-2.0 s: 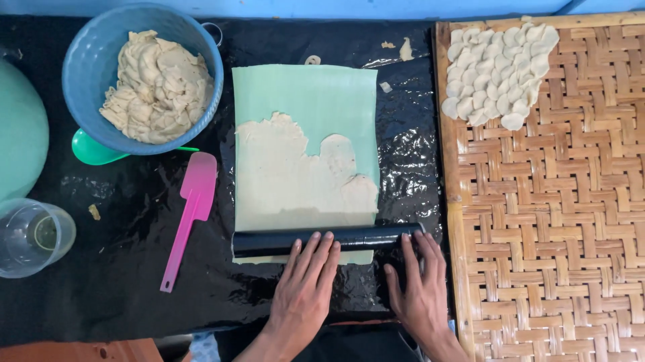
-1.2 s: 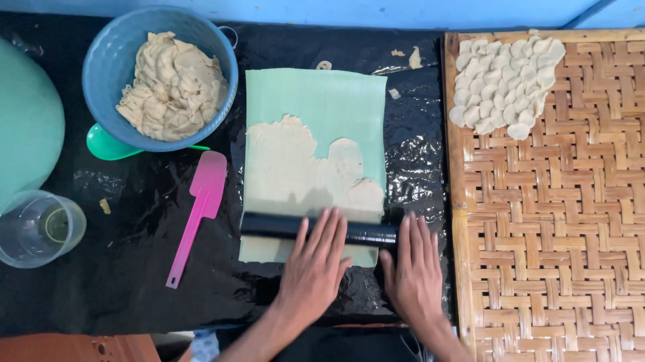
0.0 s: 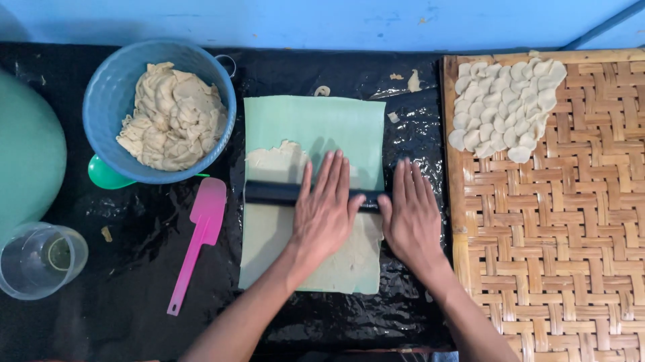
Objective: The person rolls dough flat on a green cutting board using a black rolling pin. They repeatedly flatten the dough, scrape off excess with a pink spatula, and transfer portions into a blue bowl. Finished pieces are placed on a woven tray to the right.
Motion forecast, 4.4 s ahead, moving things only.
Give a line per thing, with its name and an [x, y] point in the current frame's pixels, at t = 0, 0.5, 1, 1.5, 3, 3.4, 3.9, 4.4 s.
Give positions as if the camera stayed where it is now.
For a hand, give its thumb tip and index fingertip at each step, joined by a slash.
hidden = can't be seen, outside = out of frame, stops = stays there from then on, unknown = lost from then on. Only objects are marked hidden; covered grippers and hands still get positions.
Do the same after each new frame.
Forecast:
black rolling pin: [335, 197] [338, 219] [334, 215] [335, 234] [334, 214] [335, 195] [332, 230] [332, 192]
left hand: [362, 197]/[344, 158] [357, 241]/[343, 200] [362, 216]/[341, 177] [357, 258]/[341, 217] [357, 208]/[336, 170] [359, 162]/[337, 122] [332, 248]/[336, 219] [352, 167]/[336, 131]
right hand: [382, 195]/[404, 162] [382, 237]/[404, 205] [385, 220]/[399, 187] [382, 257]/[402, 225] [370, 209]/[386, 174] [375, 164]/[390, 131] [382, 252]/[391, 224] [376, 172]/[389, 140]

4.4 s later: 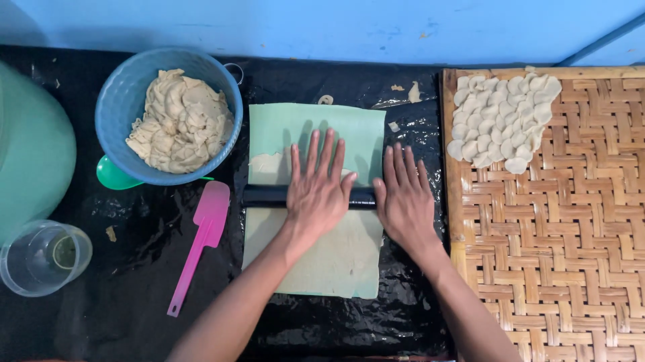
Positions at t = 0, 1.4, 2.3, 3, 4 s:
black rolling pin: [334, 198] [337, 173] [335, 174] [339, 147] [337, 151]
pink spatula: [203, 236] [203, 236] [203, 236] [203, 236] [140, 186]
left hand: [354, 175]/[339, 139] [358, 162]/[333, 123] [358, 165]/[334, 128] [304, 200]/[289, 176] [128, 209]/[120, 183]
right hand: [377, 180]/[391, 149] [378, 156]/[396, 126] [373, 161]/[398, 129] [383, 96]/[391, 90] [353, 107]/[358, 104]

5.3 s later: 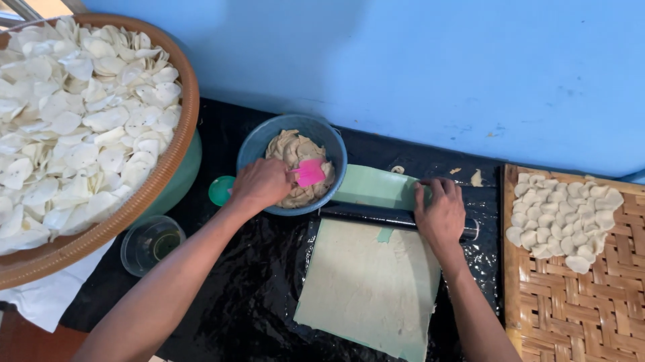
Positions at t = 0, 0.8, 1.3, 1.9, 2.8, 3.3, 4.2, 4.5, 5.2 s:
black rolling pin: [397, 219] [399, 221] [398, 221] [396, 222] [401, 225] [398, 209] [431, 255] [414, 286] [407, 277]
pink spatula: [290, 176] [295, 173] [289, 184] [341, 252] [273, 260] [253, 275] [260, 271] stops
green cutting board with flattened dough: [376, 256] [376, 256] [376, 256] [376, 256] [376, 256] [376, 256] [402, 300] stops
small lump of dough: hidden hidden [335, 170] [406, 232] [385, 275] [385, 275] [385, 275] [385, 275] hidden
left hand: [292, 174]/[282, 178] [290, 173]/[284, 168] [288, 181]/[272, 197] [332, 268]/[325, 267] [272, 296]/[262, 261] [258, 306]/[241, 281] [340, 299]/[333, 280] [376, 293]/[391, 265] [400, 271]/[386, 232]
right hand: [418, 186]/[424, 183] [418, 188]/[424, 185] [418, 189]/[424, 186] [417, 190]/[431, 182] [409, 213]/[413, 203] [398, 224]/[395, 194] [426, 271]/[432, 239] [422, 310]/[419, 271] [441, 282]/[453, 251]

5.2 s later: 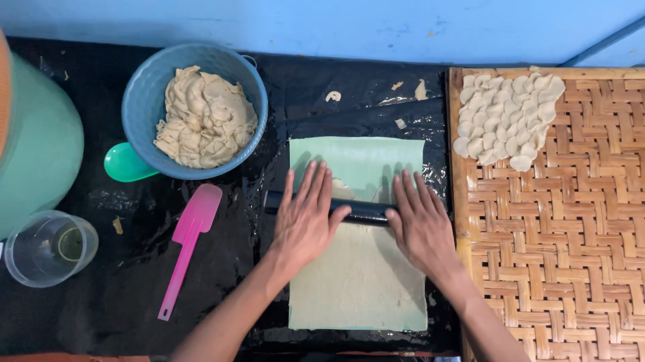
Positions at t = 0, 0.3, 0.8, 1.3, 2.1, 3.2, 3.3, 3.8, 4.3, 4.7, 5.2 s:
black rolling pin: [355, 212] [356, 213] [353, 222] [351, 235] [353, 236] [352, 223] [351, 224] [354, 188] [354, 179] [349, 207] [354, 167]
left hand: [347, 208]/[326, 168] [349, 200]/[334, 158] [349, 223]/[333, 184] [344, 252]/[330, 212] [323, 255]/[333, 221] [343, 238]/[336, 201] [334, 239]/[336, 207] [357, 163]/[341, 127] [355, 132]/[340, 93] [327, 227]/[331, 198] [350, 150]/[336, 116]
right hand: [390, 210]/[400, 176] [392, 201]/[406, 167] [387, 220]/[407, 184] [384, 249]/[405, 214] [384, 253]/[404, 218] [376, 234]/[398, 198] [374, 238]/[397, 202] [380, 173]/[394, 139] [386, 130]/[396, 109] [380, 206]/[401, 173] [381, 162]/[396, 130]

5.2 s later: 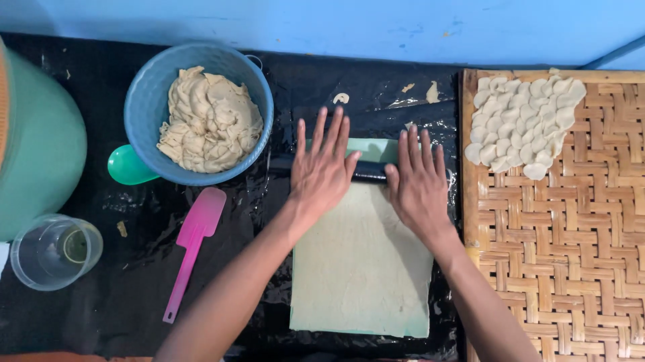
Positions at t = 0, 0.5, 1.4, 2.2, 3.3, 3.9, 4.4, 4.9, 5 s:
black rolling pin: [361, 171] [366, 153] [368, 241] [372, 235] [367, 234] [368, 201] [360, 237] [358, 208] [358, 203]
green cutting board with flattened dough: [363, 235] [363, 235] [354, 235] [338, 247] stops
left hand: [358, 153]/[344, 117] [366, 98]/[348, 59] [350, 247]/[354, 219] [375, 233]/[353, 191] [375, 237]/[352, 195] [378, 153]/[345, 108] [352, 255]/[333, 214] [252, 226]/[219, 203] [206, 220]/[190, 215]
right hand: [389, 166]/[406, 134] [405, 108]/[419, 86] [404, 150]/[406, 140] [392, 235]/[413, 197] [384, 240]/[410, 205] [395, 151]/[417, 119] [390, 219]/[419, 186] [363, 182]/[383, 147] [364, 171]/[383, 137]

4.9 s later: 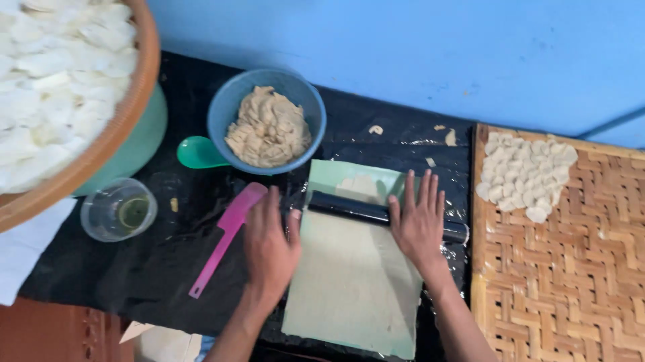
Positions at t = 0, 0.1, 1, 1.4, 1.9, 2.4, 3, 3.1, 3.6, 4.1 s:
pink spatula: [230, 228] [230, 232] [234, 217] [253, 149] [268, 145] [268, 141] [270, 149] [268, 150] [267, 157] [316, 196]
small lump of dough: hidden hidden hidden hidden hidden hidden [310, 132] [310, 130] [311, 125] [369, 174]
left hand: [296, 214]/[273, 188] [255, 204]/[241, 198] [238, 218]/[233, 216] [263, 147]/[264, 149] [283, 142]/[283, 145] [284, 145]/[282, 140] [284, 140]/[272, 154] [285, 137]/[267, 152] [282, 134]/[266, 160] [341, 180]/[320, 197]
right hand: [391, 198]/[412, 172] [393, 189]/[413, 164] [391, 190]/[409, 168] [390, 189]/[409, 167] [307, 176]/[321, 139] [309, 173]/[309, 141] [312, 177]/[313, 141] [312, 178]/[310, 141] [320, 180]/[328, 142] [407, 253]/[420, 228]

